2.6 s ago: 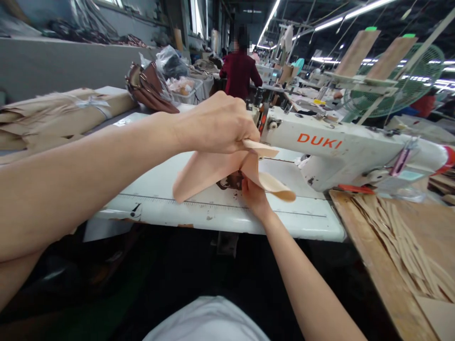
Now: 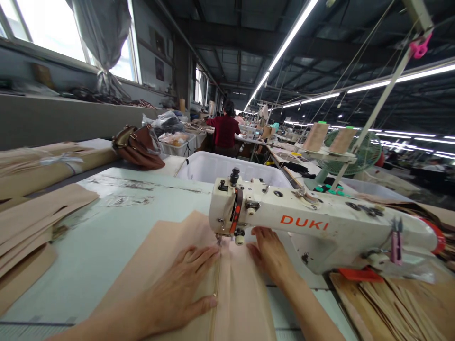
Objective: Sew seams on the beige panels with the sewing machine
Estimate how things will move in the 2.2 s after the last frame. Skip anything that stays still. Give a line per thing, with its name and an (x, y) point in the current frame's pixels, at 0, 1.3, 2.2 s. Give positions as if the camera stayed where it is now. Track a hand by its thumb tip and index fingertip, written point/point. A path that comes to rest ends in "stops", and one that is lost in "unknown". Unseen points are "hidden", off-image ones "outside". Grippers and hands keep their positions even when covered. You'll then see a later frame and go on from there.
beige panel with zipper: (196, 279) (190, 276) (192, 270)
right hand: (252, 243)/(250, 241) (231, 265)/(223, 246) (232, 262)/(224, 246)

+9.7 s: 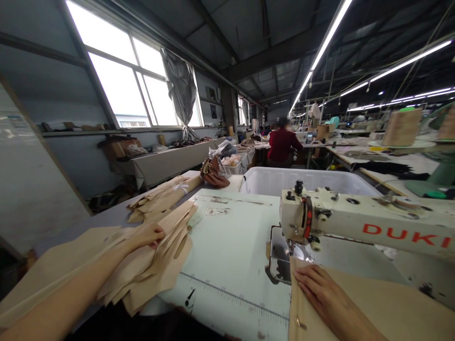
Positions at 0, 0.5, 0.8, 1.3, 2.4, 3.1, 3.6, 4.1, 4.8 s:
beige panel with zipper: (359, 305) (362, 311) (366, 313) (369, 319) outside outside outside outside outside
beige panel with slot: (142, 248) (145, 245) (146, 247) (141, 232) (184, 235) (275, 305) (263, 289) (257, 297) (258, 289)
left hand: (170, 234)/(168, 235) (165, 231)/(162, 232) (175, 233)/(170, 231) (151, 200)/(149, 204) (210, 197)/(203, 206) (291, 299)/(299, 279) (290, 267)/(287, 264) (291, 298)/(296, 272) (296, 297)/(297, 271)
right hand: (302, 286)/(292, 276) (303, 285)/(293, 278) (304, 285)/(293, 278) (304, 284)/(293, 278) (304, 292)/(296, 281) (305, 309)/(295, 296) (312, 305)/(294, 282) (309, 303)/(292, 284) (311, 300)/(295, 284)

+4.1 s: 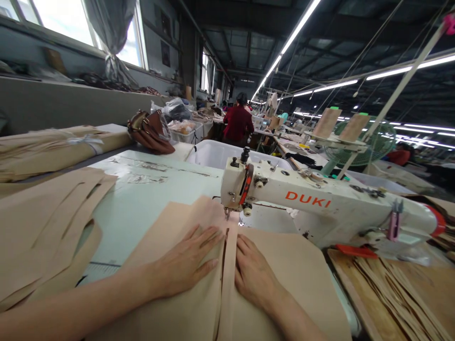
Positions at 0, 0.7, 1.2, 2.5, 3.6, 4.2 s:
beige panel with zipper: (281, 282) (281, 276) (281, 256) hidden (282, 281) (279, 281)
beige panel with slot: (174, 270) (177, 263) (185, 247) (179, 261) (163, 264) (165, 263)
left hand: (216, 260)/(226, 236) (221, 258)/(228, 235) (220, 250)/(231, 228) outside/(226, 317) (206, 278)/(227, 265) (202, 290)/(227, 276)
right hand: (231, 261)/(220, 248) (234, 258)/(223, 247) (237, 238)/(227, 226) unknown

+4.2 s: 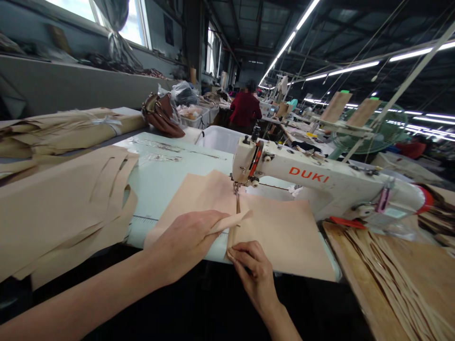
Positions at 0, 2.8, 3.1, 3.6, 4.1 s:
beige panel with zipper: (279, 233) (282, 206) stops
beige panel with slot: (196, 208) (207, 191) stops
left hand: (223, 227)/(240, 221) (234, 230)/(240, 211) (227, 240)/(240, 214) (226, 243)/(240, 214) (229, 236)/(241, 215)
right hand: (234, 258)/(227, 253) (242, 196)/(241, 196) (239, 195)/(241, 195) (240, 197)/(240, 196) (244, 192)/(242, 189)

